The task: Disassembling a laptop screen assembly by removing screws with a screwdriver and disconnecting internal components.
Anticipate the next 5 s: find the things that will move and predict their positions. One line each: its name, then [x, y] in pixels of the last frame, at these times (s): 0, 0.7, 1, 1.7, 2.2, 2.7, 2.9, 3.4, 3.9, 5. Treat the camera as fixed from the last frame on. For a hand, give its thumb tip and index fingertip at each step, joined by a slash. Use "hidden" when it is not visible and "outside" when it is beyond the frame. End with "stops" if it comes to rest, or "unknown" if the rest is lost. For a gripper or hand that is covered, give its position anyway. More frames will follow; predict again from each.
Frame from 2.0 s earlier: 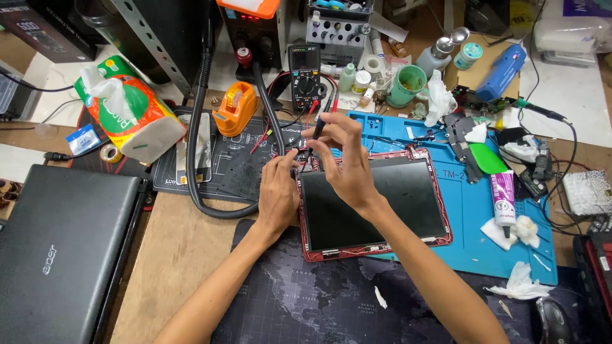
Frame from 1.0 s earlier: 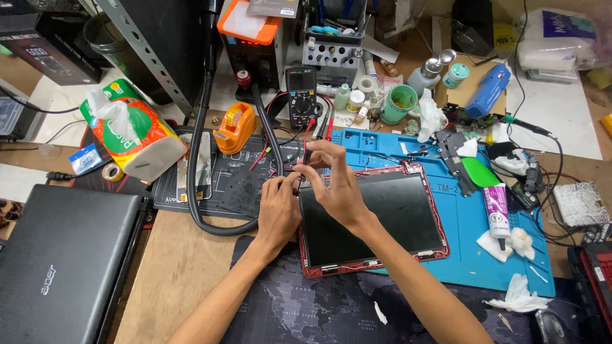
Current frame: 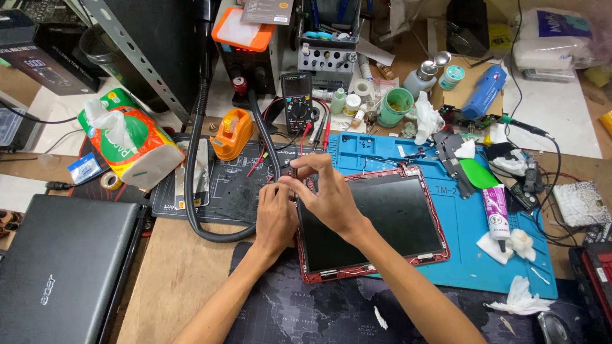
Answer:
left hand: [284, 199]/[291, 197] [283, 198]/[289, 194] [284, 198]/[290, 194] [284, 199]/[289, 193] [291, 198]/[293, 189] [292, 200]/[293, 197] [291, 200]/[294, 193] [292, 199]/[293, 185] [292, 199]/[292, 180] [293, 199]/[293, 180]
right hand: [285, 182]/[297, 164] [279, 175]/[274, 166] [278, 171]/[277, 160] [282, 174]/[285, 161] [292, 166]/[290, 154] [290, 174]/[295, 159] [293, 170]/[291, 155] [295, 171]/[297, 153] [298, 166]/[296, 147] [298, 166]/[300, 147]

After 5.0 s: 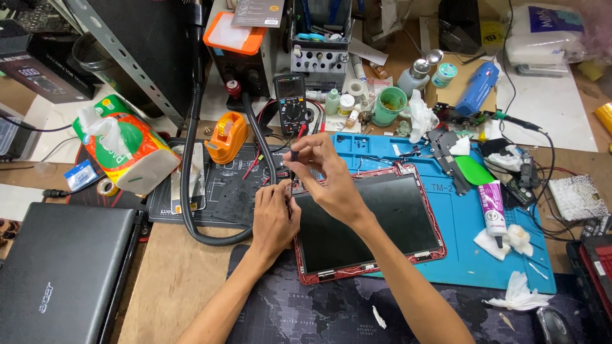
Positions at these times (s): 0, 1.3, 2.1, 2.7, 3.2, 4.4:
black precision screwdriver: [294, 166] [303, 157] [378, 158] [493, 140] [494, 139] [439, 194]
left hand: [289, 200]/[289, 181] [293, 198]/[291, 179] [304, 196]/[306, 184] [362, 158]/[361, 156] [362, 146]/[365, 145] [300, 181]/[295, 171]
right hand: [292, 167]/[293, 148] [304, 158]/[305, 135] [376, 159]/[398, 135] [491, 140]/[516, 120] [493, 138]/[518, 117] [432, 182]/[429, 182]

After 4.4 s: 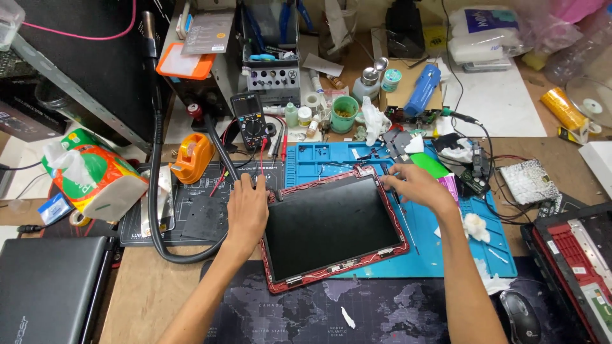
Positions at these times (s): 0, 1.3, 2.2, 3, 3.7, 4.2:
black precision screwdriver: [395, 191] [402, 170] [418, 146] [394, 182] [384, 167] [287, 222]
red-framed laptop screen assembly: [332, 227] [335, 222] [334, 223] [334, 223] [328, 224] [318, 228]
left hand: [266, 193]/[261, 183] [267, 200]/[276, 181] [255, 213]/[261, 195] [263, 207]/[271, 197] [255, 218]/[269, 203] [244, 233]/[261, 229]
right hand: [385, 180]/[386, 181] [396, 159]/[395, 157] [419, 138]/[438, 112] [385, 172]/[394, 172] [379, 150]/[380, 151] [291, 222]/[303, 197]

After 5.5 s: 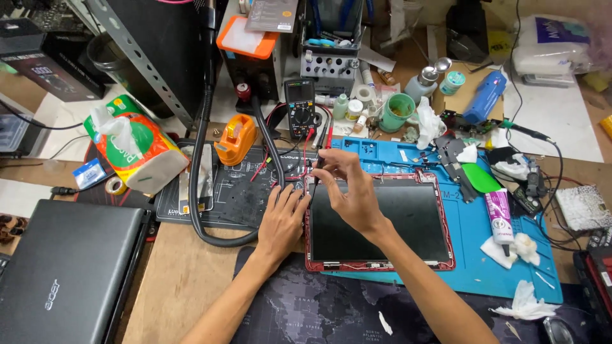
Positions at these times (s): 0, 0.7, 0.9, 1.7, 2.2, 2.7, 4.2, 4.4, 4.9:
black precision screwdriver: [318, 171] [329, 163] [325, 163] [320, 170] [315, 174] [307, 170] [310, 165] stops
left hand: [298, 205]/[310, 197] [297, 205]/[309, 198] [300, 206]/[311, 196] [299, 207]/[314, 201] [304, 210]/[314, 197] [304, 211]/[313, 198] [301, 207]/[312, 198] [296, 204]/[304, 195] [309, 198]/[303, 191]
right hand: [318, 172]/[324, 153] [337, 158]/[350, 140] [331, 162]/[340, 144] [324, 168]/[329, 150] [317, 174]/[320, 157] [294, 170]/[306, 158] [303, 167]/[309, 153] [306, 163]/[304, 150] [309, 166]/[314, 150]

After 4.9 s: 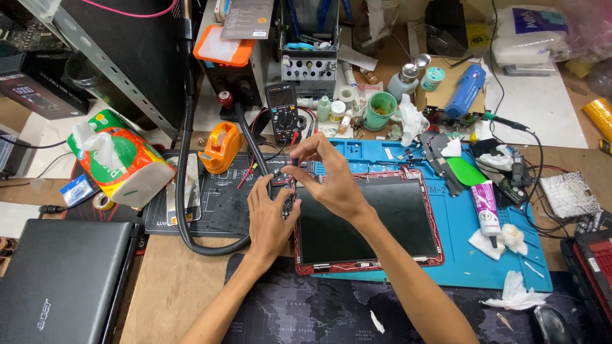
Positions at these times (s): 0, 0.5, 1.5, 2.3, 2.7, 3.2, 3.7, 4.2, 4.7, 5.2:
black precision screwdriver: [295, 168] [293, 170] [291, 168] [394, 142] [465, 144] [483, 143] [477, 147] [468, 153] stops
left hand: [297, 201]/[290, 194] [294, 198]/[289, 197] [295, 199]/[290, 197] [296, 193]/[291, 197] [341, 159]/[339, 159] [352, 151]/[353, 149] [409, 180]/[410, 176] [418, 184]/[417, 181] stops
right hand: [289, 170]/[293, 153] [290, 165]/[291, 149] [289, 169]/[284, 147] [401, 135]/[419, 110] [472, 140]/[499, 116] [490, 136]/[516, 114] [482, 139]/[501, 117] [467, 147]/[491, 129] [471, 145]/[494, 140] [473, 146]/[496, 139]

